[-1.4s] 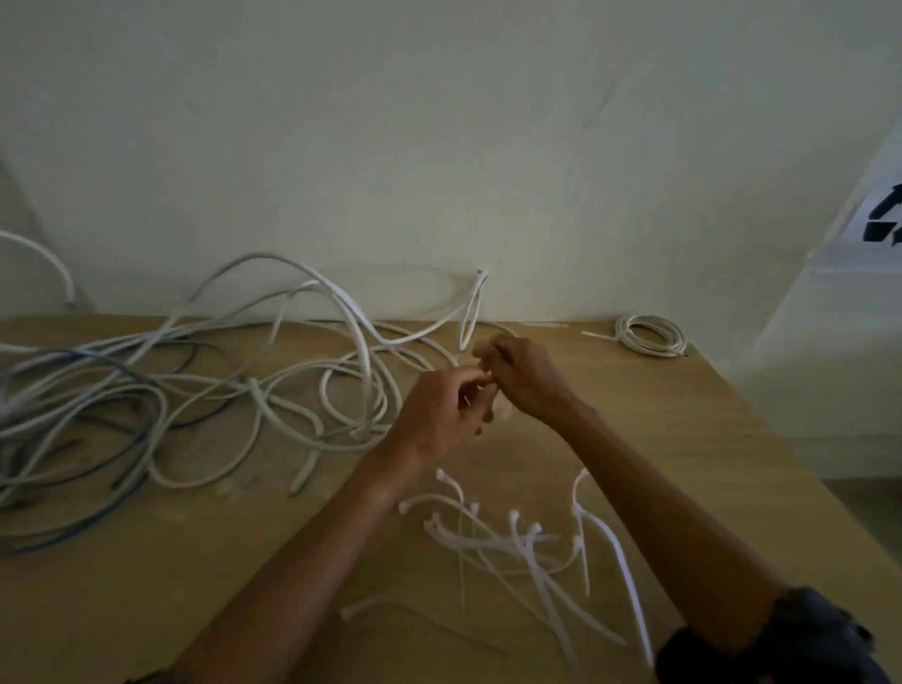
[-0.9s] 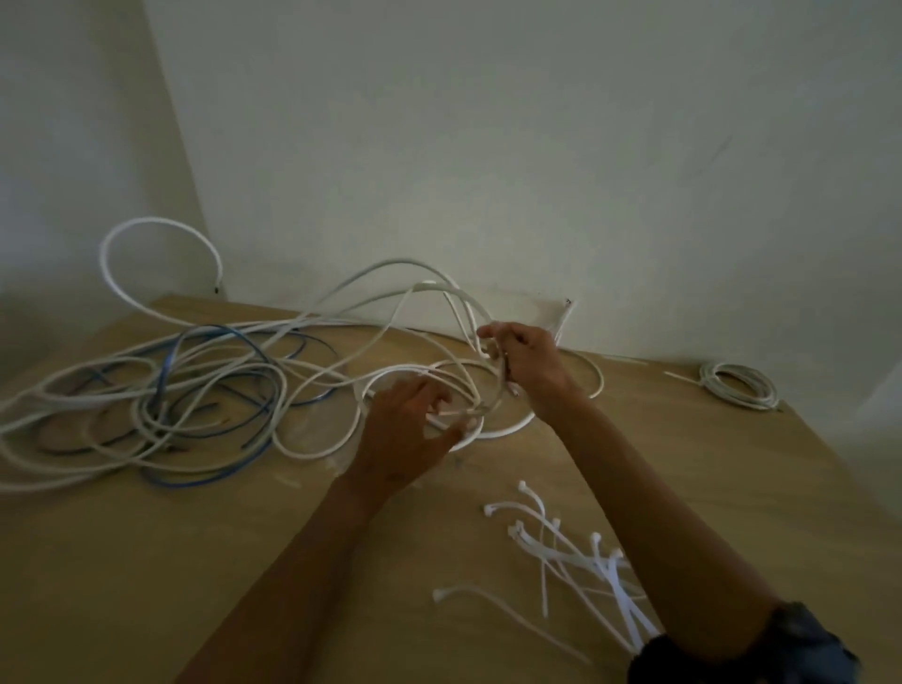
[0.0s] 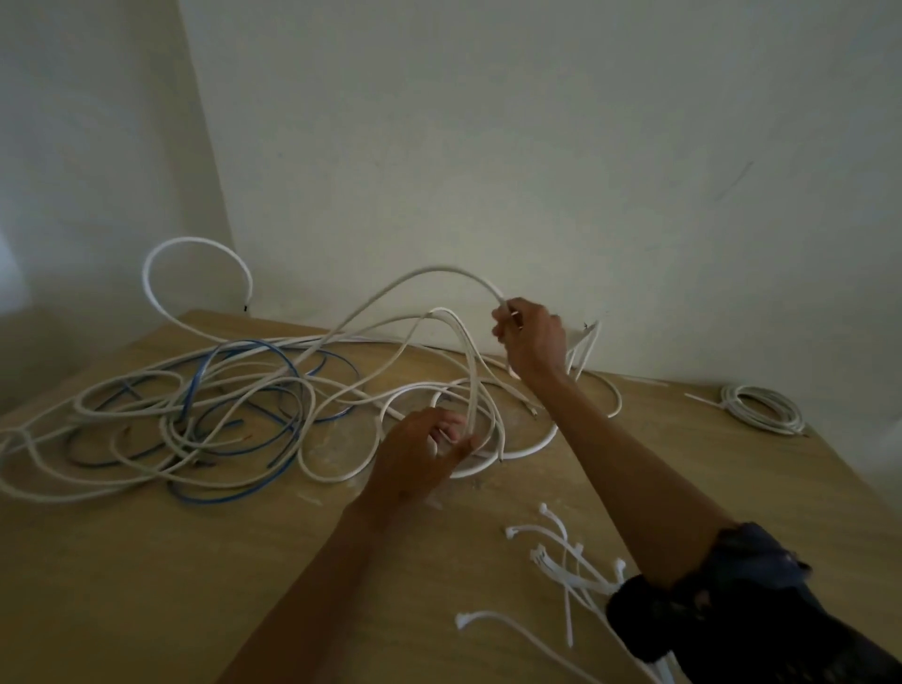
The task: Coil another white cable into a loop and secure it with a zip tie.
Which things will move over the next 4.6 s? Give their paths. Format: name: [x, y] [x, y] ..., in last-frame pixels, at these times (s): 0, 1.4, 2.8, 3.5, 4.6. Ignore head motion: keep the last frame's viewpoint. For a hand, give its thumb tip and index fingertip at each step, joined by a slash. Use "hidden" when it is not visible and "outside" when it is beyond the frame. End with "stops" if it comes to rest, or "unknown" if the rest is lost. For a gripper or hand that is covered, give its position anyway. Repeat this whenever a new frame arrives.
thick white cable: [416, 274] [471, 14] [483, 249] [620, 301] [584, 306]
left hand: [482, 438]/[464, 423] [382, 95]/[408, 108] [399, 296]/[395, 292] [495, 534]/[481, 432] [644, 518]/[569, 506]
right hand: [502, 316]/[495, 319] [524, 292]/[520, 299] [570, 310]/[587, 330] [653, 299]/[666, 305] [600, 303]/[618, 336]

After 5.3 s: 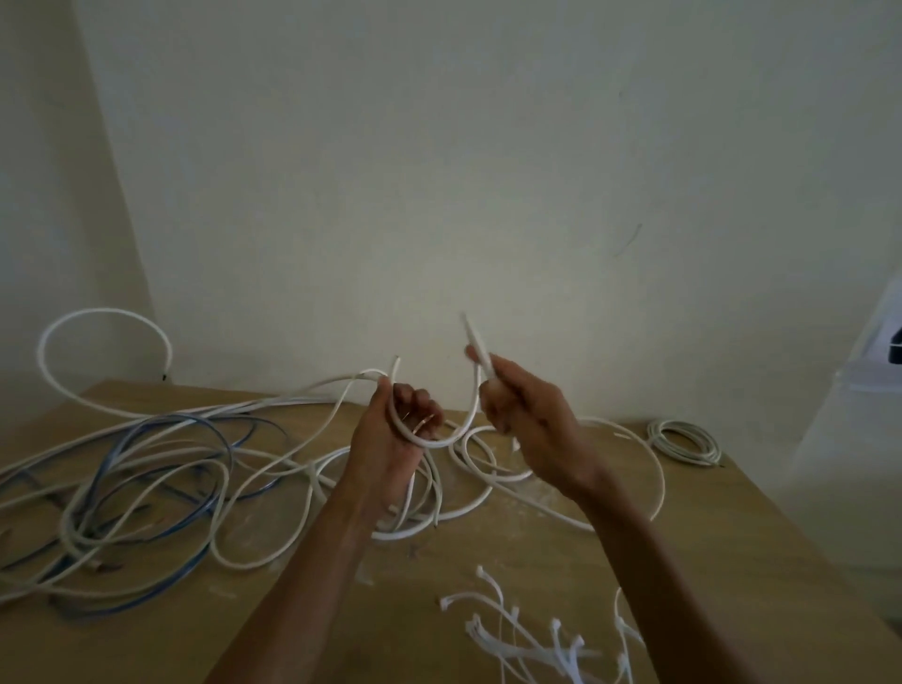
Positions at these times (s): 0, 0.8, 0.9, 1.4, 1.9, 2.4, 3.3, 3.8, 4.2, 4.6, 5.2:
thick white cable: [479, 402] [428, 408] [429, 423] [440, 407] [411, 388] [383, 390] [386, 408] [403, 395] [422, 415] [450, 421] [465, 423]
left hand: [389, 376]/[407, 400] [298, 348]/[303, 372] [320, 357]/[326, 382] [349, 360]/[353, 396] [368, 361]/[385, 397] [329, 358]/[336, 385] [327, 357]/[322, 378] [340, 355]/[339, 382] [359, 359]/[356, 385] [388, 371]/[383, 399] [402, 360]/[386, 399]
right hand: [494, 386]/[470, 357] [551, 377]/[572, 411] [555, 357]/[574, 397] [580, 347]/[559, 328] [419, 438]/[392, 390] [457, 475]/[475, 475] [566, 441]/[576, 462] [590, 406]/[592, 411] [565, 460]/[601, 509] [620, 428]/[613, 414] [666, 356]/[619, 358]

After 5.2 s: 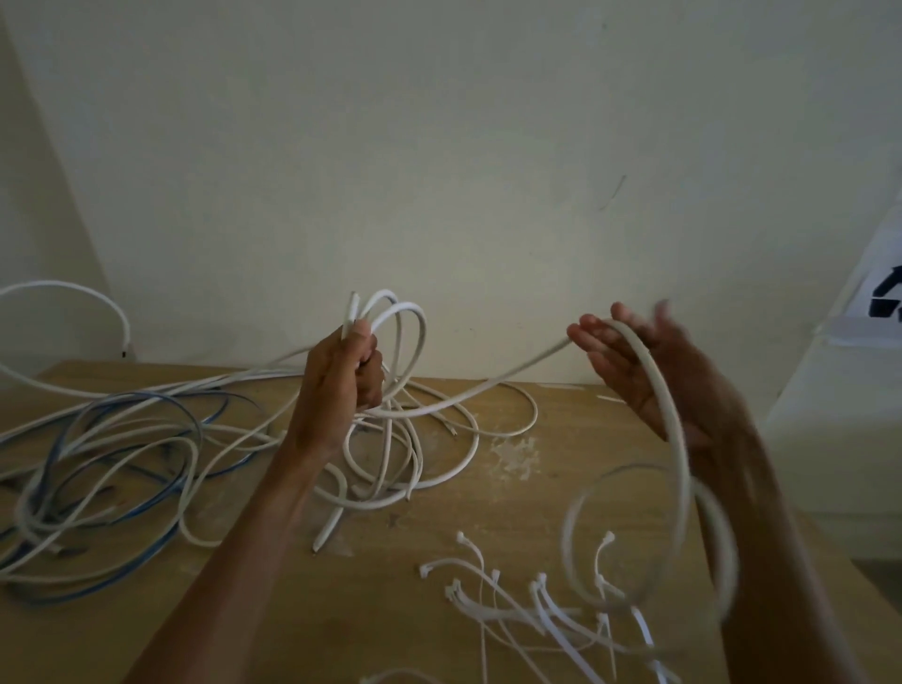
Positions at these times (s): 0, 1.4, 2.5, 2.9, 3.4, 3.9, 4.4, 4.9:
thick white cable: [437, 388] [420, 391] [381, 369] [375, 368] [389, 370] [411, 400] [413, 398] [431, 416]
left hand: [367, 323]/[352, 366] [372, 351]/[378, 384] [303, 320]/[309, 371] [292, 314]/[316, 378] [306, 323]/[343, 384] [334, 329]/[350, 385] [383, 350]/[362, 376] [353, 324]/[416, 392]
right hand: [648, 310]/[600, 315] [433, 412]/[455, 377] [478, 432]/[469, 432] [585, 324]/[555, 325] [584, 320]/[558, 294] [426, 488]/[389, 469] [454, 423]/[470, 411] [493, 391]/[472, 345]

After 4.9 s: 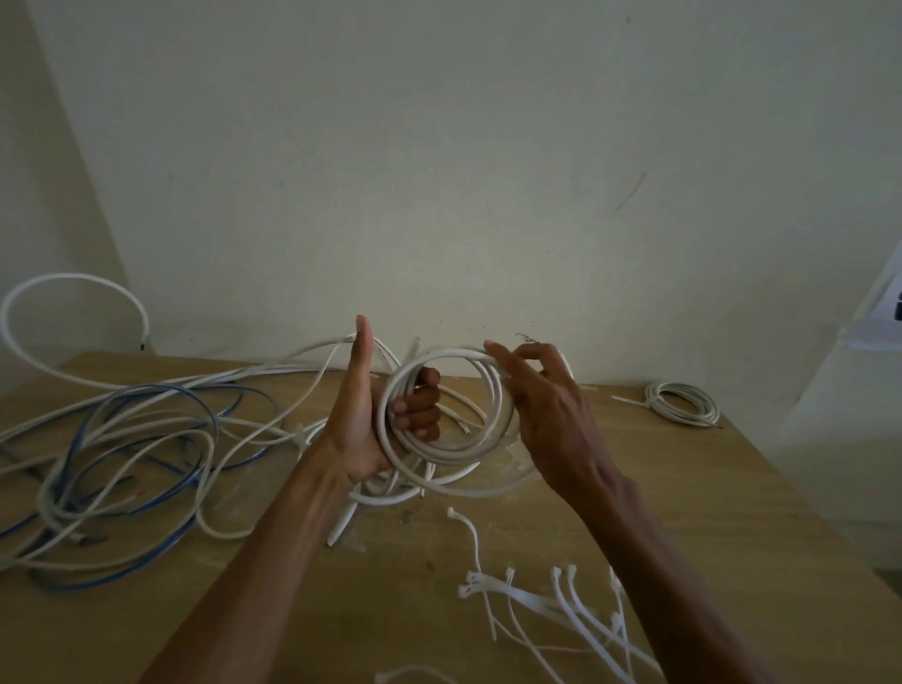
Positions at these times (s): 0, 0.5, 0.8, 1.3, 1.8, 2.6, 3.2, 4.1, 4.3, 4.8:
thick white cable: [448, 413] [475, 419] [466, 427] [474, 433] [477, 441] [476, 446] [443, 397] [453, 384] [475, 387] [483, 421]
left hand: [372, 320]/[434, 389] [432, 348]/[433, 401] [432, 356]/[427, 411] [451, 362]/[436, 416] [454, 371]/[440, 416] [456, 364]/[438, 416] [389, 336]/[382, 390] [426, 347]/[432, 403] [454, 354]/[465, 405] [463, 377]/[465, 401]
right hand: [511, 390]/[491, 343] [531, 376]/[511, 334] [498, 379]/[493, 354] [508, 386]/[490, 350] [511, 389]/[493, 363] [499, 384]/[489, 379] [568, 337]/[583, 327] [514, 389]/[505, 385] [536, 364]/[511, 379] [526, 358]/[519, 345]

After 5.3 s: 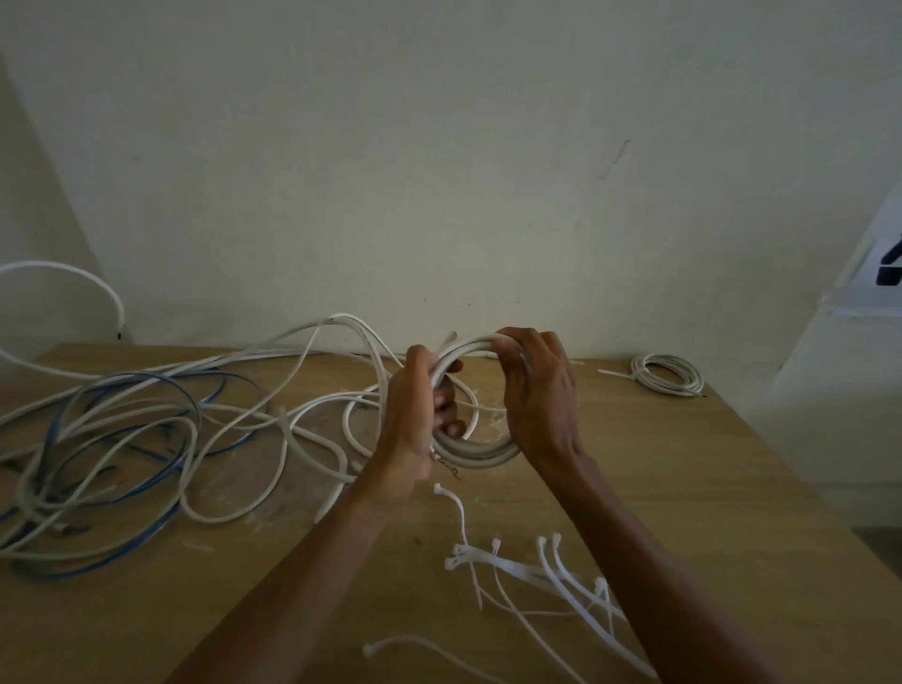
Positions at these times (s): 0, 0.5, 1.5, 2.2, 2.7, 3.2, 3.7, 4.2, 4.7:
thick white cable: [476, 402] [452, 423] [459, 443] [434, 478] [440, 490] [426, 463] [444, 497] [448, 505] [438, 489]
white zip tie: hidden hidden hidden hidden hidden [480, 419] [489, 412] [484, 405] [422, 452]
left hand: [432, 354]/[466, 377] [408, 368]/[431, 395] [432, 371]/[454, 374] [447, 396]/[439, 454] [420, 410]/[418, 455] [392, 402]/[393, 437] [429, 409]/[428, 464] [436, 416]/[435, 455] [426, 405]/[423, 444]
right hand: [501, 345]/[492, 341] [462, 368]/[453, 362] [471, 361]/[462, 365] [463, 393]/[456, 417] [458, 397]/[457, 423] [484, 364]/[458, 352] [488, 361]/[479, 350] [498, 355]/[494, 340] [441, 394]/[441, 386]

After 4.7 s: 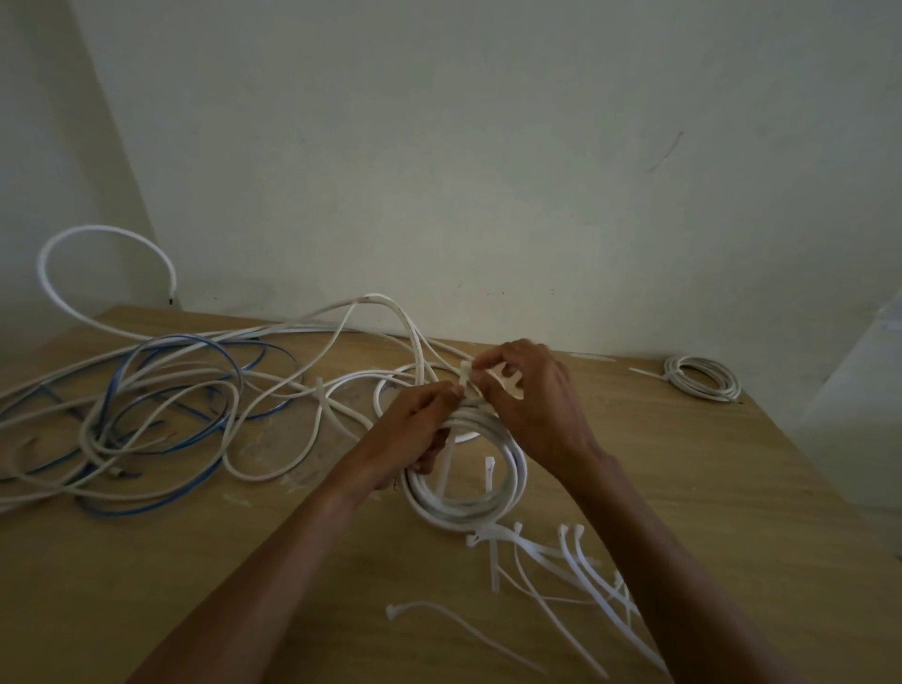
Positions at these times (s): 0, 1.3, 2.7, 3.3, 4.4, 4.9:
thick white cable: [465, 468] [455, 431] [451, 438] [469, 442] [482, 463] [489, 468]
white zip tie: [454, 430] [450, 393] [449, 386] [484, 410] [487, 421] [494, 421]
left hand: [459, 386]/[454, 423] [442, 368]/[456, 383] [442, 371]/[459, 373] [468, 396]/[486, 390] [479, 403]/[498, 403] [479, 411]/[480, 440]
right hand: [475, 376]/[475, 369] [458, 390]/[450, 394] [451, 397]/[445, 397] [486, 358]/[477, 358] [485, 380]/[483, 388] [495, 371]/[489, 374]

